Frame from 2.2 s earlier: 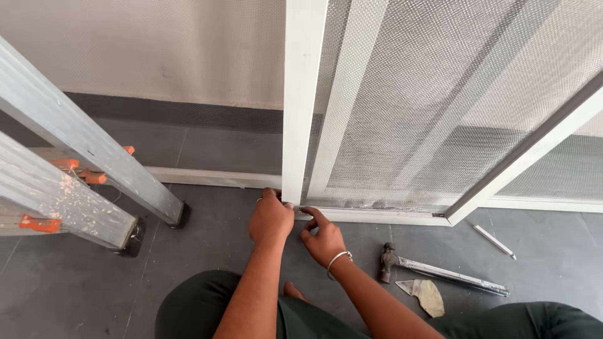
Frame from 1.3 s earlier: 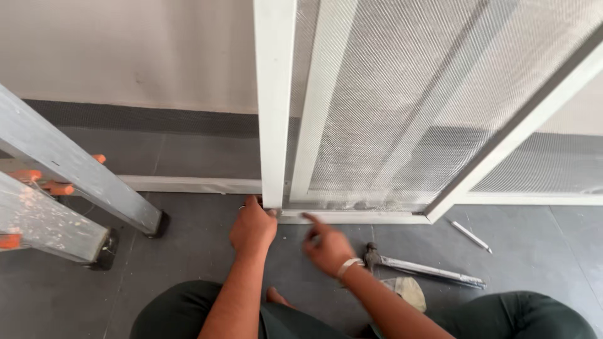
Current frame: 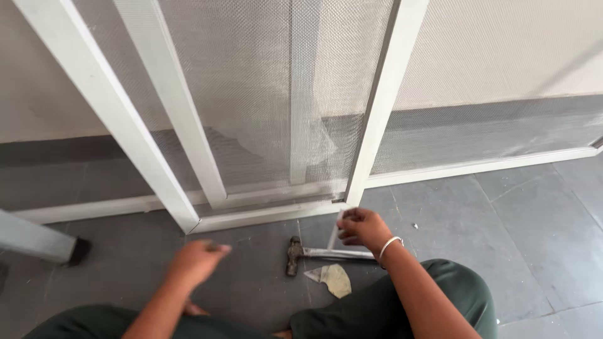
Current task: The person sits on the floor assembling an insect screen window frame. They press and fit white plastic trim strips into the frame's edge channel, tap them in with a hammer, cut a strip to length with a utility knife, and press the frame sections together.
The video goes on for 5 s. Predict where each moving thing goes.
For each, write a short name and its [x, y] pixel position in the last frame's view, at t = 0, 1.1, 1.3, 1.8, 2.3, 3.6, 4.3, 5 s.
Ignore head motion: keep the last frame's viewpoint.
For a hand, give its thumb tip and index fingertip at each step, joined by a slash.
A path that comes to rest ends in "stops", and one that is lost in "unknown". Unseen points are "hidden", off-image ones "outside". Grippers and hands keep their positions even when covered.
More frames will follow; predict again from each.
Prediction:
knife blade with taped grip: [333, 279] [333, 279] [333, 279] [333, 279] [317, 280] [342, 214] [341, 213] [350, 222]
short white trim strip: [335, 231] [324, 203] [336, 203] stops
left hand: [228, 247]/[219, 250] [314, 204]/[314, 195] [324, 208]/[322, 199] [327, 208]/[322, 205] [317, 208]/[317, 203] [315, 211]/[319, 205] [314, 211]/[318, 204] [318, 208]/[320, 203]
right hand: [341, 222]/[342, 219] [319, 242]/[329, 231] [334, 228]/[344, 223] [335, 253]/[342, 247] [331, 275]/[332, 268] [339, 227]/[347, 221] [339, 226]/[345, 220] [344, 233]/[355, 227]

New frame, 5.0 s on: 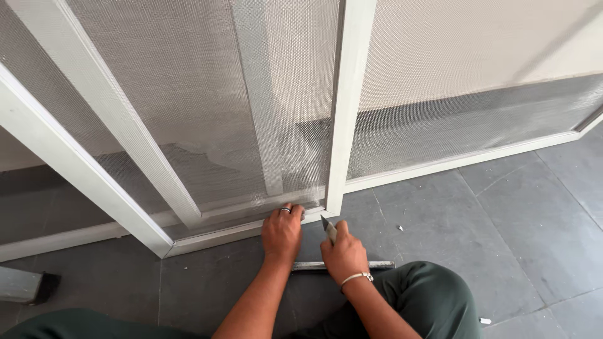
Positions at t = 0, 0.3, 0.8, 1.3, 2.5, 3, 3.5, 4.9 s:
knife blade with taped grip: [330, 230] [326, 239] [288, 268] [293, 263] [288, 268] [286, 258] stops
short white trim strip: [309, 211] [298, 236] [274, 260] stops
left hand: [298, 216]/[300, 211] [286, 243]/[289, 235] [271, 266]/[266, 260] [273, 266]/[268, 261] [272, 258]/[272, 256] [276, 258]/[273, 256] stops
right hand: [326, 241]/[338, 233] [322, 247]/[330, 232] [287, 271]/[294, 259] [295, 269]/[299, 260] [289, 275]/[295, 266] [287, 263]/[294, 255] stops

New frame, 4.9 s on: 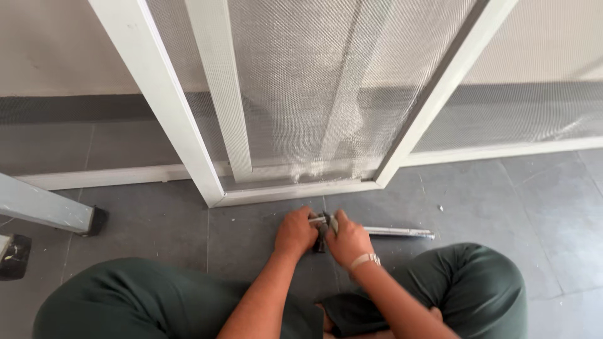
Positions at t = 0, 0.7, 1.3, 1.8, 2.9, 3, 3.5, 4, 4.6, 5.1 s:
knife blade with taped grip: [333, 223] [352, 212] [393, 205] stops
short white trim strip: [316, 220] [320, 219] [319, 220] [318, 228] [315, 227] [314, 227] [314, 226] [294, 221] [280, 237] [280, 237]
small white trim piece: hidden hidden hidden hidden hidden hidden hidden [318, 225] [338, 208] [363, 188]
left hand: [318, 221]/[314, 218] [319, 220]/[314, 219] [310, 222]/[307, 219] [315, 230]/[311, 227] [308, 230]/[308, 225] [307, 232]/[307, 228] [309, 229]/[305, 232] [293, 225]/[294, 220] [331, 214]/[328, 208] [356, 190]/[354, 180]
right hand: [328, 228]/[335, 221] [348, 215]/[356, 208] [337, 231]/[330, 212] [327, 235]/[326, 226] [327, 232]/[323, 221] [325, 233]/[324, 226] [325, 230]/[320, 223] [316, 226]/[318, 218] [348, 210]/[348, 201] [374, 185]/[376, 182]

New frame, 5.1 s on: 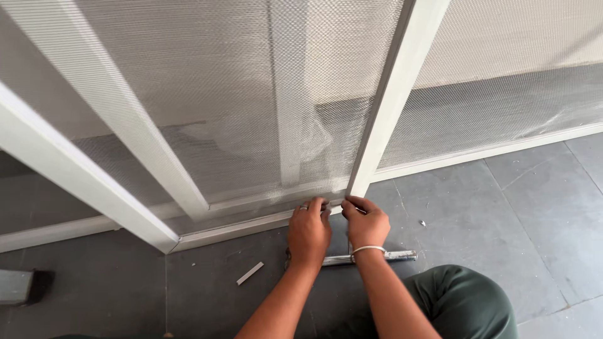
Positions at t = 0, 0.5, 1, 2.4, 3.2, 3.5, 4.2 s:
metal-handled hammer: [341, 260] [341, 260] [341, 260] [341, 260] [344, 262] [364, 248] [402, 206]
left hand: [327, 212]/[324, 202] [329, 222]/[330, 203] [326, 220]/[330, 204] [325, 229]/[334, 201] [317, 229]/[323, 204] [310, 219]/[323, 202] [311, 226]/[324, 202]
right hand: [347, 205]/[350, 200] [342, 204]/[347, 202] [344, 197]/[371, 191] [339, 196]/[360, 193] [332, 254]/[344, 235] [361, 256]/[351, 236] [376, 212]/[380, 193]

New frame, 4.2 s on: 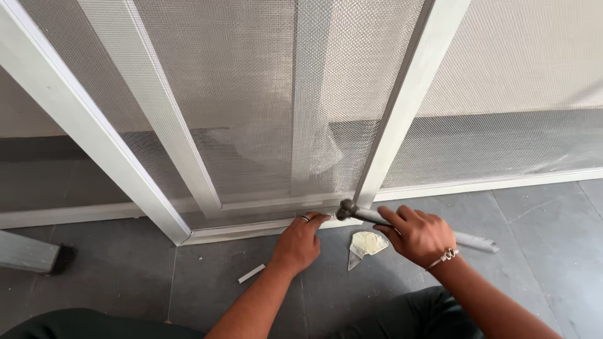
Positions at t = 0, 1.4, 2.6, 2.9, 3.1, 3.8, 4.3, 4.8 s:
white-framed insect screen: [240, 108] hidden hidden [348, 99] [308, 111] [302, 99] [300, 110] [300, 110]
metal-handled hammer: [400, 225] hidden [365, 238] stops
left hand: [314, 237]/[328, 216] outside/[34, 19] [314, 217]/[306, 173] [190, 105]/[204, 97] [173, 124]/[183, 125] [195, 129]/[185, 109] [262, 204]/[245, 191] [308, 234]/[301, 219]

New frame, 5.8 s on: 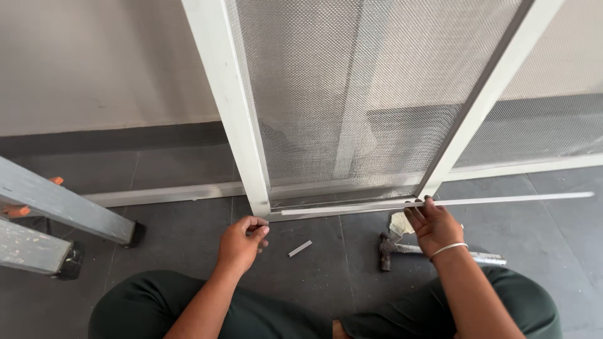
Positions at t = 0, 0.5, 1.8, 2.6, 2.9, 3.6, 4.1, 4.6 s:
white-framed insect screen: [353, 99] [353, 99] [360, 112] [357, 126] [359, 123] [360, 123] [349, 116] [345, 108]
long white trim strip: [436, 203] [425, 195] [378, 225] stops
left hand: [267, 227]/[267, 222] [323, 238]/[322, 223] [269, 210]/[269, 200] [269, 212]/[272, 206] [267, 213]/[271, 206] [272, 215]/[285, 204] [282, 211]/[279, 206] [279, 220]/[253, 205]
right hand: [428, 195]/[423, 194] [405, 192]/[401, 190] [325, 234]/[325, 219] [282, 227]/[281, 208] [282, 228]/[282, 209] [298, 230]/[297, 207] [338, 221]/[340, 201] [404, 222]/[400, 207]

